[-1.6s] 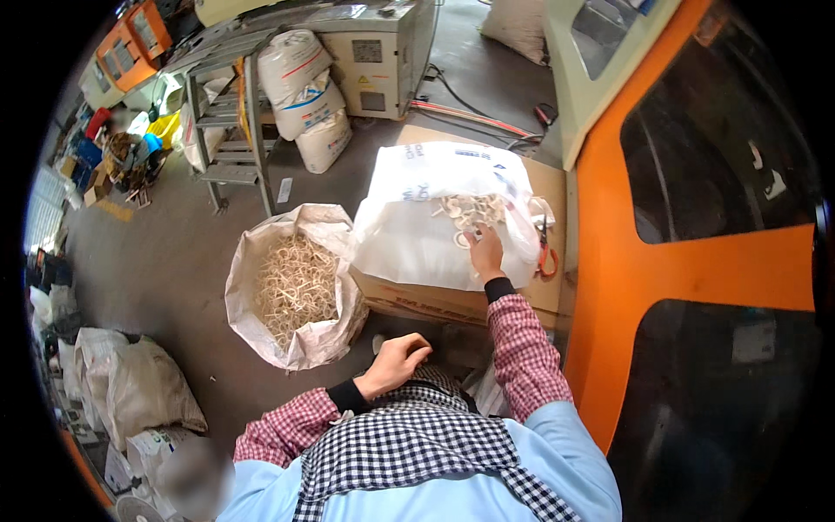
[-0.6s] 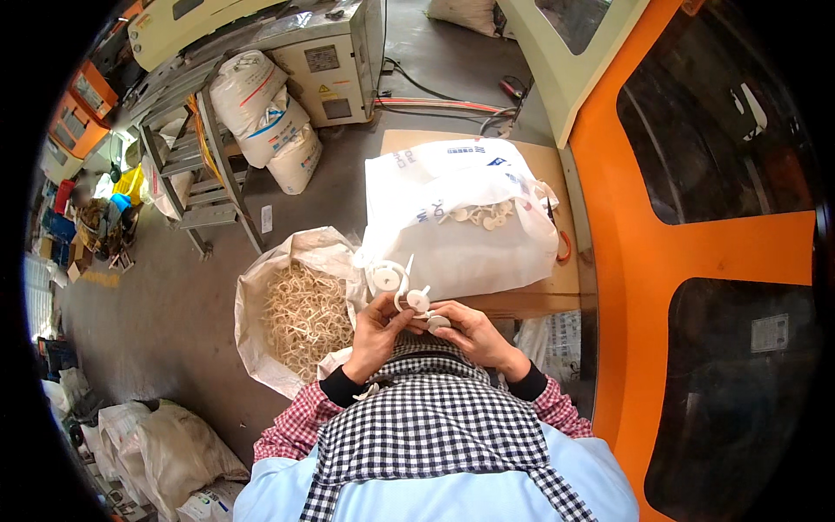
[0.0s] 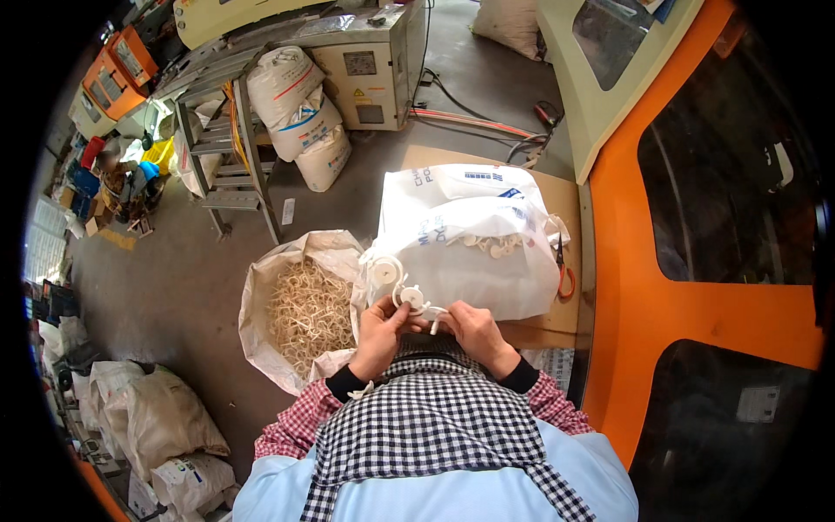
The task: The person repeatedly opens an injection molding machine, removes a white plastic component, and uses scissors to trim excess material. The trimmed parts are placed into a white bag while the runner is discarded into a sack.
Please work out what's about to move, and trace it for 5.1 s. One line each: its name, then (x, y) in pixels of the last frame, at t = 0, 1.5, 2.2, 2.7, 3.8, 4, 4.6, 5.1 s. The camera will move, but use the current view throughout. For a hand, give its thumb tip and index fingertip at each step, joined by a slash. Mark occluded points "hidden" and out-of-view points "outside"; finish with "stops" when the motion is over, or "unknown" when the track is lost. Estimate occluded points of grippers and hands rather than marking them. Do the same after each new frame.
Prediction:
white plastic runner: (398, 290) (408, 290) (435, 294) (411, 289) (410, 277) (413, 276) (419, 274) (384, 292)
white plastic disc with stem: (412, 299) (436, 317) hidden hidden hidden hidden hidden hidden
white plastic disc with stem: hidden hidden (450, 271) (433, 277) (431, 313) (434, 311) hidden hidden
white plastic disc with stem: (382, 273) (398, 274) (441, 296) (420, 291) (409, 302) (413, 302) (414, 304) (402, 318)
left hand: (406, 305)/(414, 301) (416, 303)/(423, 306) (419, 309)/(420, 302) (400, 304)/(391, 290) (412, 307)/(409, 299) (415, 310)/(414, 302) (409, 303)/(413, 298) (384, 301)/(388, 306)
right hand: (443, 315)/(445, 309) (441, 315)/(430, 314) (454, 272)/(439, 253) (431, 288)/(437, 271) (444, 302)/(428, 304) (443, 304)/(432, 315) (448, 237)/(443, 243) (411, 316)/(399, 305)

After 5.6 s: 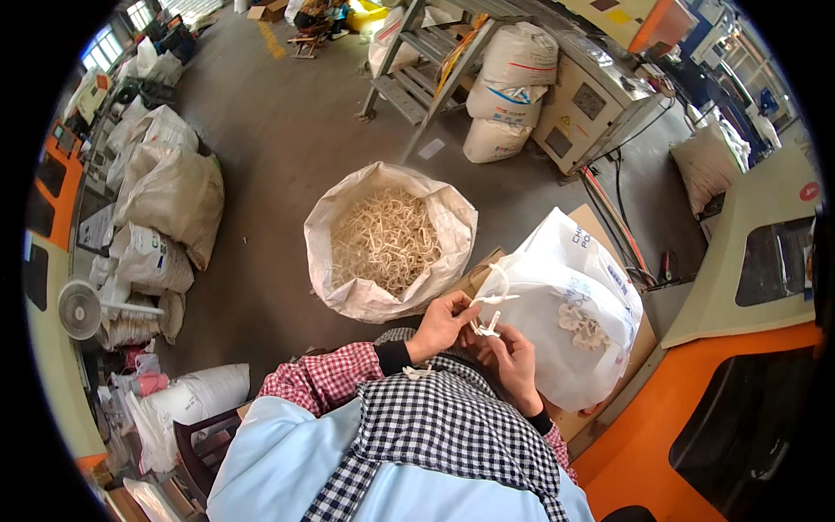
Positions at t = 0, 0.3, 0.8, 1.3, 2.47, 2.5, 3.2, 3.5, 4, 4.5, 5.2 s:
white plastic runner: (491, 295) (469, 308) (377, 247) hidden hidden hidden hidden hidden hidden hidden hidden
white plastic disc with stem: (487, 328) (482, 331) (527, 337) hidden hidden hidden hidden hidden hidden hidden hidden
orange sliding machine door: (698, 437) (698, 437) (698, 437) (698, 437) (698, 437) (698, 437) (698, 437) hidden outside (722, 497) hidden
left hand: (479, 308)/(477, 313) (454, 311)/(463, 301) (393, 261)/(379, 249) (426, 295)/(417, 268) (453, 486)/(459, 479) (451, 488)/(458, 481) (469, 476)/(473, 471) (484, 484)/(491, 483) outside (617, 515)/(642, 504) outside
right hand: (495, 333)/(486, 330) (488, 324)/(478, 335) (540, 322)/(528, 329) (567, 311)/(570, 304) outside outside outside outside outside outside outside

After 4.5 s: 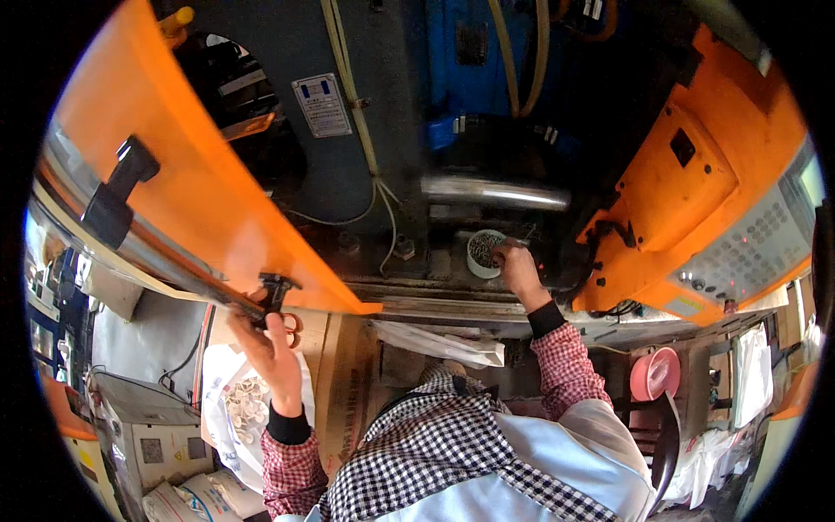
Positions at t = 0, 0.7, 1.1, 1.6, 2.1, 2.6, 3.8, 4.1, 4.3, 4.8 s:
orange sliding machine door: (176, 189) (147, 155) stops
handful of small metal inserts: hidden (485, 251) (476, 256) (473, 257) (426, 280) (381, 368) (339, 393) (381, 314) (395, 297) (393, 298)
white plastic runner: hidden hidden hidden (436, 34) (436, 34) (409, 44) (298, 413) (298, 413) (298, 413) hidden
left hand: (271, 313)/(245, 293) (444, 260)/(455, 269) (465, 240)/(481, 246) (467, 244)/(477, 247) (431, 262)/(441, 264) (380, 359)/(387, 351) (332, 385)/(348, 392) (377, 303)/(397, 305) (385, 288)/(402, 281) (391, 290)/(401, 286)
right hand: (497, 259)/(495, 248) (488, 252)/(485, 243) (490, 248)/(486, 242) (483, 251)/(484, 244) (434, 150)/(435, 148) (436, 38)/(435, 44) (346, 388)/(344, 385) (398, 286)/(398, 281) (417, 118)/(420, 117) (405, 68)/(408, 67)

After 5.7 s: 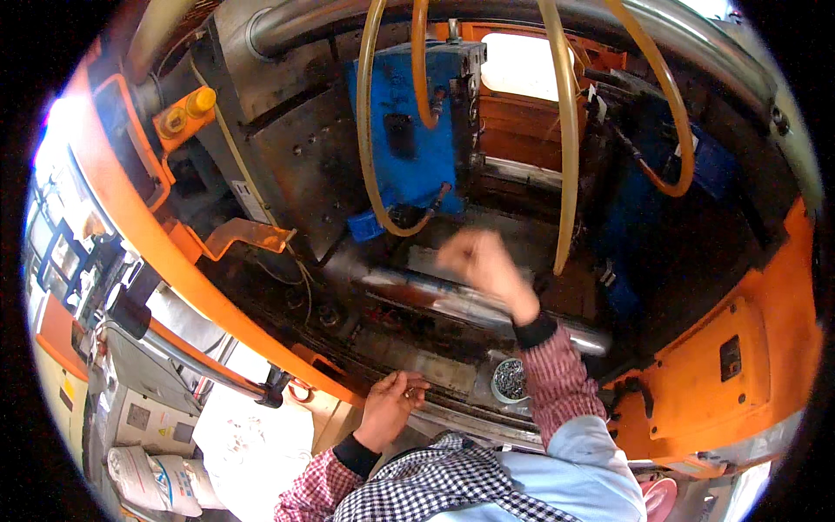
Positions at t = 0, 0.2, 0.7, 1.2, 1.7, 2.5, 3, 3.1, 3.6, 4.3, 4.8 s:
handful of small metal inserts: (408, 389) (422, 376) (427, 382) (421, 393) (410, 397) (407, 390) (420, 387) (414, 387) (407, 398) stops
left hand: (400, 373)/(418, 376) (425, 383)/(427, 373) (422, 372)/(434, 383) (423, 384)/(435, 390) (414, 385)/(428, 388) (405, 381)/(415, 385) (411, 375)/(424, 390) (407, 374)/(420, 388) (409, 387)/(415, 402) (406, 386)/(414, 395) (403, 388)/(412, 389)
right hand: (449, 259)/(447, 258) (424, 383)/(426, 365) (439, 380)/(440, 373) (500, 158)/(504, 158) (489, 138)/(492, 136) (482, 170)/(481, 161) (427, 390)/(427, 382) (440, 357)/(438, 354) (495, 121)/(498, 120) (487, 115)/(489, 108) (489, 154)/(494, 142)

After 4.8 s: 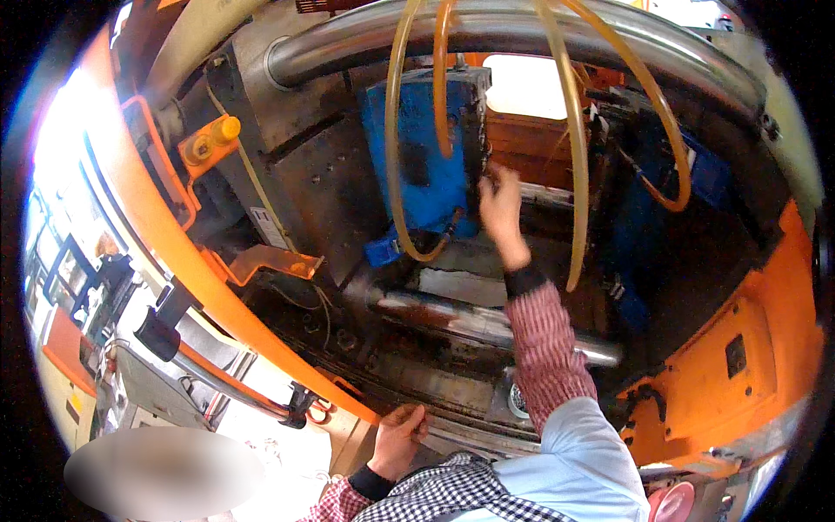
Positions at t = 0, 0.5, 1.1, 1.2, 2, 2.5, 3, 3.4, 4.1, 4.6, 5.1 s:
orange sliding machine door: (193, 281) (193, 281) (193, 281) (193, 281) (193, 281) (193, 281) (192, 285) (181, 248) (507, 354) (434, 380) (279, 346)
handful of small metal inserts: (417, 418) (465, 436) (535, 389) (533, 382) hidden hidden hidden hidden hidden hidden hidden
left hand: (418, 409)/(427, 409) (464, 445)/(461, 448) (521, 395)/(532, 382) (518, 394)/(527, 380) (409, 437)/(408, 426) (411, 435)/(410, 426) (285, 413)/(267, 392) (293, 411)/(295, 411) (586, 512)/(602, 483) (656, 521)/(681, 487) (369, 499)/(365, 491)
right hand: (488, 179)/(492, 168) (471, 442)/(471, 435) (557, 399)/(555, 399) (549, 379)/(547, 381) (485, 112)/(491, 118) (482, 109)/(489, 113) (481, 114)/(481, 119) (452, 281)/(456, 279) (469, 477)/(473, 469) (463, 475)/(468, 469) (320, 476)/(312, 462)

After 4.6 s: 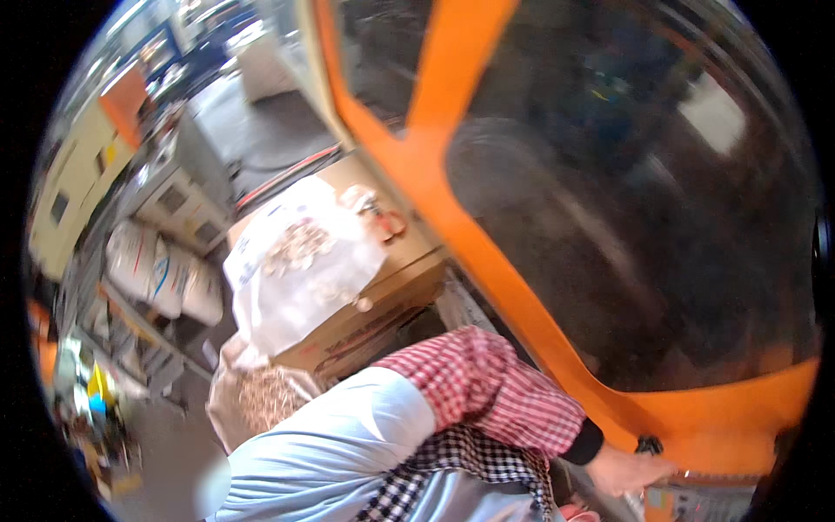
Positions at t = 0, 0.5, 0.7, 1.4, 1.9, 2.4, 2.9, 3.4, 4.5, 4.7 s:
orange sliding machine door: (587, 235) (441, 130) stops
white plastic runner: (339, 290) (335, 295) (335, 293) (266, 342) (260, 344) (254, 326) (244, 323) (264, 317) (282, 312) (265, 314)
white plastic disc with stem: (364, 304) (364, 306) (369, 306) (318, 356) (309, 352) (293, 317) (317, 261) hidden hidden hidden
white plastic disc with stem: hidden hidden hidden (277, 353) (274, 351) (267, 336) (260, 321) (277, 324) hidden hidden
white plastic disc with stem: hidden hidden hidden (228, 337) (229, 334) (220, 325) (212, 317) hidden (321, 310) (299, 265)
left hand: (631, 502)/(663, 481) (414, 332)/(414, 322) (355, 372)/(359, 373) (275, 359)/(278, 351) (268, 354)/(278, 350) (263, 332)/(264, 326) (259, 327)/(262, 322) (273, 330)/(278, 326) (280, 344)/(272, 325) (268, 335)/(262, 327)
right hand: (489, 362)/(495, 360) (355, 293)/(356, 275) (339, 284)/(339, 277) (309, 363)/(305, 361) (292, 344)/(296, 341) (282, 313)/(289, 326) (304, 267)/(307, 280) (281, 331)/(270, 319) (278, 307)/(288, 315) (297, 260)/(305, 267)

